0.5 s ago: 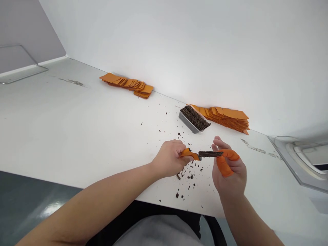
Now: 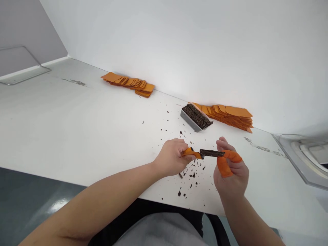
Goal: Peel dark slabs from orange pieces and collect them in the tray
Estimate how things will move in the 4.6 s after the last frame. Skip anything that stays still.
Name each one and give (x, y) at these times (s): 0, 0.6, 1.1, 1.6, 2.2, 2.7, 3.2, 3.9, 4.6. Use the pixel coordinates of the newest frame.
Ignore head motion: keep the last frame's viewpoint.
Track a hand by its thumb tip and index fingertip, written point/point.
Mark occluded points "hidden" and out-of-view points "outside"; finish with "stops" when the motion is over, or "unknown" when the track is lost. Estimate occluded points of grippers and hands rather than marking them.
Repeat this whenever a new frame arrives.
orange paper sleeve: (191, 152) (191, 154) (193, 154) (191, 153) (190, 153) (188, 154) (190, 156) (190, 155) (184, 148)
thin dark slab: (212, 153) (211, 153) (211, 152) (208, 153) (203, 154) (201, 153) (202, 152) (198, 155) (186, 146)
left hand: (193, 156)/(183, 160) (193, 155)/(182, 159) (194, 156)/(186, 160) (192, 154)/(183, 160) (192, 155)/(184, 161) (192, 154)/(188, 159) (193, 156)/(189, 159) (193, 156)/(192, 158) (186, 149)/(186, 153)
right hand: (219, 156)/(219, 158) (218, 156)/(217, 154) (218, 153)/(218, 152) (216, 156)/(214, 155) (213, 155)/(211, 154) (211, 154)/(209, 153) (210, 152)/(207, 152) (210, 154)/(208, 155) (191, 156)/(193, 143)

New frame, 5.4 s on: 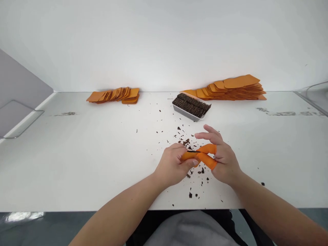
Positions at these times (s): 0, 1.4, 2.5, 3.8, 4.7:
orange paper sleeve: (190, 156) (195, 155) (198, 154) (191, 147) (193, 149)
left hand: (196, 160)/(193, 164) (195, 158)/(186, 165) (193, 157)/(186, 165) (189, 149)/(184, 156) (189, 152)/(184, 160)
right hand: (200, 152)/(197, 156) (204, 146)/(199, 153) (203, 148)/(200, 152) (196, 150)/(192, 147) (194, 152)/(187, 151)

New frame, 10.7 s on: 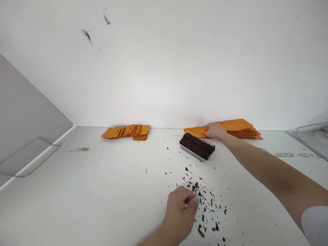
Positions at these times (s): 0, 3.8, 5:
orange paper sleeve: hidden (151, 152) (191, 197)
left hand: (193, 201)/(197, 206) (143, 148)/(145, 152) (199, 201)/(192, 201)
right hand: (202, 131)/(206, 130) (244, 164)/(246, 157) (198, 205)/(194, 197)

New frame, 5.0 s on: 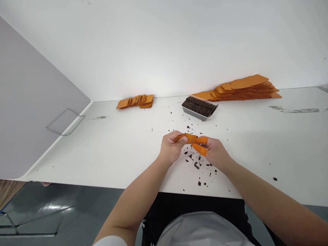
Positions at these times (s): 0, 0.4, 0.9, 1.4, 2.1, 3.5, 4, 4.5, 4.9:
orange paper sleeve: (187, 139) (185, 140) (190, 145) (191, 147) (191, 146) (193, 148) stops
thin dark slab: hidden hidden hidden hidden (214, 108) (202, 157) (201, 156) (201, 154) (202, 148)
left hand: (190, 136)/(187, 140) (193, 140)/(189, 142) (195, 145)/(194, 147) (194, 147)/(193, 150) (193, 146)/(194, 150) (193, 150)/(196, 148) (193, 149)/(196, 148) (191, 150)/(196, 148) (190, 149)/(196, 148)
right hand: (193, 145)/(191, 143) (194, 144)/(192, 139) (214, 126)/(214, 122) (219, 107)/(215, 104) (223, 104)/(217, 107) (211, 153)/(207, 153) (211, 153)/(206, 154) (211, 151)/(204, 150) (210, 146)/(204, 144)

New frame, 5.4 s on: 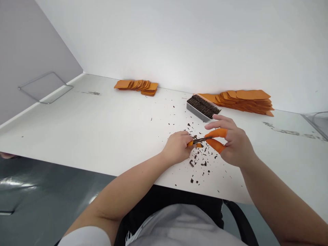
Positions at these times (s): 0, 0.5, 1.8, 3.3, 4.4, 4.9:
thin dark slab: (202, 140) (201, 140) (202, 140) (200, 141) (199, 147) (199, 148)
left hand: (193, 145)/(190, 148) (194, 144)/(189, 149) (195, 144)/(191, 149) (195, 144)/(191, 149) (188, 147)/(197, 148) (192, 148)/(199, 148)
right hand: (209, 137)/(206, 139) (208, 140)/(205, 140) (210, 139)/(207, 140) (208, 142)/(205, 141) (206, 147)/(202, 146) (207, 148)/(202, 147)

